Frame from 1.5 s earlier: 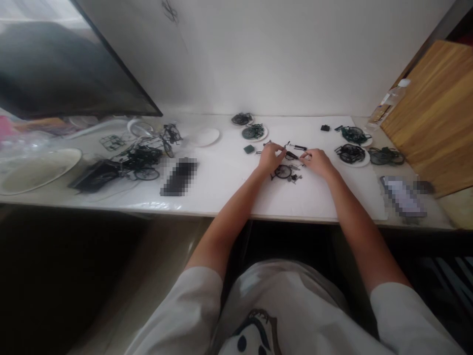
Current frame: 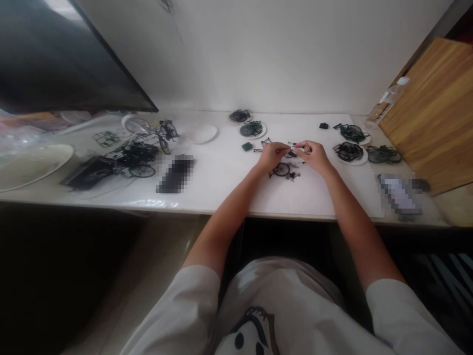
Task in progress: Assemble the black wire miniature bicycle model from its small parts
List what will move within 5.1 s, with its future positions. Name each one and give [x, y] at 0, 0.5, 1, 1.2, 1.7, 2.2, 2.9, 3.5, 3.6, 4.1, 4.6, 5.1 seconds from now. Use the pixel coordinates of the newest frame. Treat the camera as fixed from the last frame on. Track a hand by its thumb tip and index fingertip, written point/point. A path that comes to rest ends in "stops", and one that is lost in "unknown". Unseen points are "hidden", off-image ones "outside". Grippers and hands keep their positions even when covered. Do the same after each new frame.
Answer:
small black screwdriver: [303, 149] [308, 146] [308, 146] [307, 146] [307, 146] [308, 146] [339, 132] [304, 148] [302, 150] [320, 149] [326, 152] [331, 152]
miniature bicycle handlebar: [291, 148] [297, 144] [296, 145] [296, 145] [296, 145] [297, 145] [338, 122] [294, 147] [292, 147] [289, 151] [287, 147] [288, 147]
left hand: [291, 150]/[291, 150] [284, 153]/[286, 149] [286, 162]/[291, 157] [285, 161]/[290, 157] [291, 162]/[291, 156] [273, 140]/[276, 142] [258, 131]/[264, 139] [294, 146]/[291, 157] [294, 144]/[292, 156] [292, 147]/[291, 153] [289, 144]/[287, 150] [288, 144]/[287, 151]
right hand: [295, 150]/[295, 149] [303, 145]/[304, 147] [301, 145]/[302, 148] [301, 146]/[302, 148] [301, 145]/[302, 148] [302, 144]/[303, 147] [346, 121]/[336, 127] [295, 146]/[298, 149] [292, 149]/[296, 151] [311, 157]/[314, 156] [321, 161]/[322, 161] [322, 165]/[328, 163]

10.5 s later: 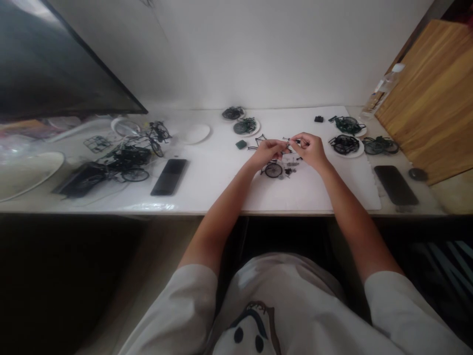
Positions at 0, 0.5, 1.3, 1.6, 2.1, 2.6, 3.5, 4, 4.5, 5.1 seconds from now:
small black screwdriver: [299, 144] [299, 145] [299, 146] [299, 147] [299, 145] [298, 147] [304, 141] [296, 146] [294, 149] [288, 147]
miniature bicycle handlebar: [287, 143] [287, 144] [286, 145] [285, 144] [286, 144] [286, 145] [283, 141] [274, 135] stops
left hand: [287, 145]/[288, 147] [287, 146]/[288, 147] [285, 148]/[284, 147] [286, 145]/[285, 143] [287, 147]/[287, 148] [289, 150]/[288, 151] [285, 142]/[284, 145] [278, 133]/[277, 140] stops
right hand: [289, 142]/[292, 143] [290, 145]/[293, 146] [288, 146]/[292, 150] [287, 147]/[292, 150] [287, 143]/[294, 148] [288, 148]/[294, 152] [292, 141]/[297, 143] [292, 148]/[290, 146] [291, 153]/[289, 148] [289, 154]/[287, 152]

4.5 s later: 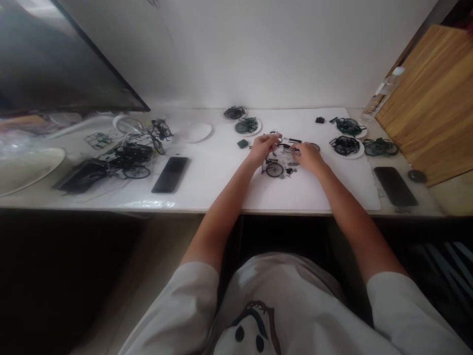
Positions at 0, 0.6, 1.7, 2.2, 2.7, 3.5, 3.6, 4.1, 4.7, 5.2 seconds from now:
miniature bicycle handlebar: [276, 136] [278, 137] [283, 140] stops
left hand: [279, 134]/[280, 139] [281, 135]/[281, 141] [285, 139]/[285, 143] [285, 140]/[284, 143] [285, 141]/[282, 142] [285, 143]/[285, 145] stops
right hand: [292, 153]/[290, 149] [289, 154]/[288, 152] [292, 139]/[292, 141] [291, 143]/[290, 142] [291, 147]/[289, 144] [289, 146]/[292, 145] [290, 145]/[292, 145] [290, 144]/[291, 145] [290, 146]/[292, 146] [290, 141]/[294, 143]

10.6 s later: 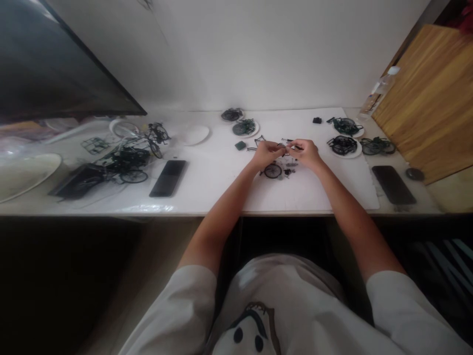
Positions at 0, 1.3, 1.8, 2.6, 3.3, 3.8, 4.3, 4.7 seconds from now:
miniature bicycle handlebar: [284, 145] [283, 144] [274, 144] stops
left hand: [286, 150]/[283, 154] [283, 149]/[281, 152] [278, 143]/[277, 146] [278, 146]/[277, 148] stops
right hand: [285, 149]/[287, 150] [287, 143]/[291, 144] [287, 141]/[285, 146] [282, 145]/[281, 146] [285, 146]/[288, 145] [291, 138]/[295, 148] stops

